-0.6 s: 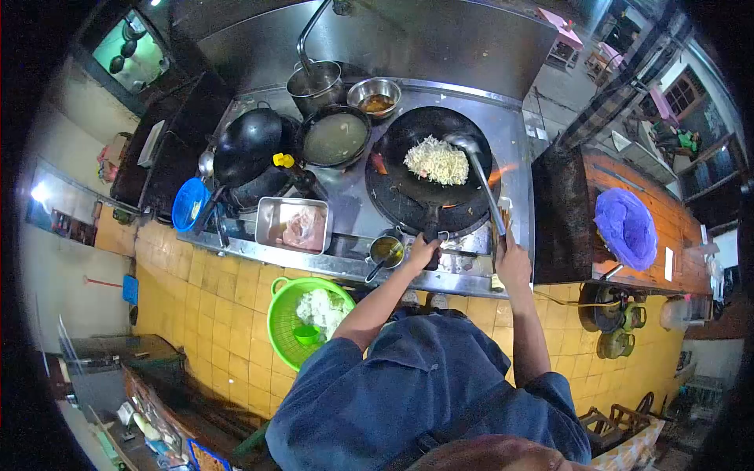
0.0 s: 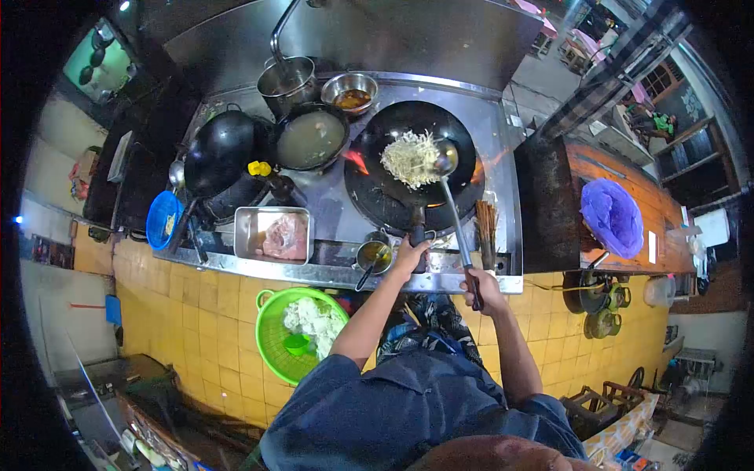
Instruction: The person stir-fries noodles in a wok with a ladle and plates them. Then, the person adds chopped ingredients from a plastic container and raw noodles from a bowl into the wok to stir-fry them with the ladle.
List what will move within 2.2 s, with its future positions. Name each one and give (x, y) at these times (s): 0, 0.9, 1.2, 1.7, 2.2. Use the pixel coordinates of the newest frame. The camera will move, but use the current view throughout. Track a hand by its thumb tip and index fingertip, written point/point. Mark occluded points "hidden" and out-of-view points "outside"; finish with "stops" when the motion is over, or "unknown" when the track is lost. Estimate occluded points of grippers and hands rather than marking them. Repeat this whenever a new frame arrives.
long-handled metal ladle: (454, 210) (530, 282) (572, 383) outside outside
scoop of noodles: hidden (542, 223) (607, 349) outside outside
left hand: (430, 240)/(422, 234) (443, 276)/(444, 283) (539, 424)/(533, 422) outside outside
right hand: (474, 263)/(465, 266) (520, 363)/(516, 347) (526, 438)/(536, 428) outside outside

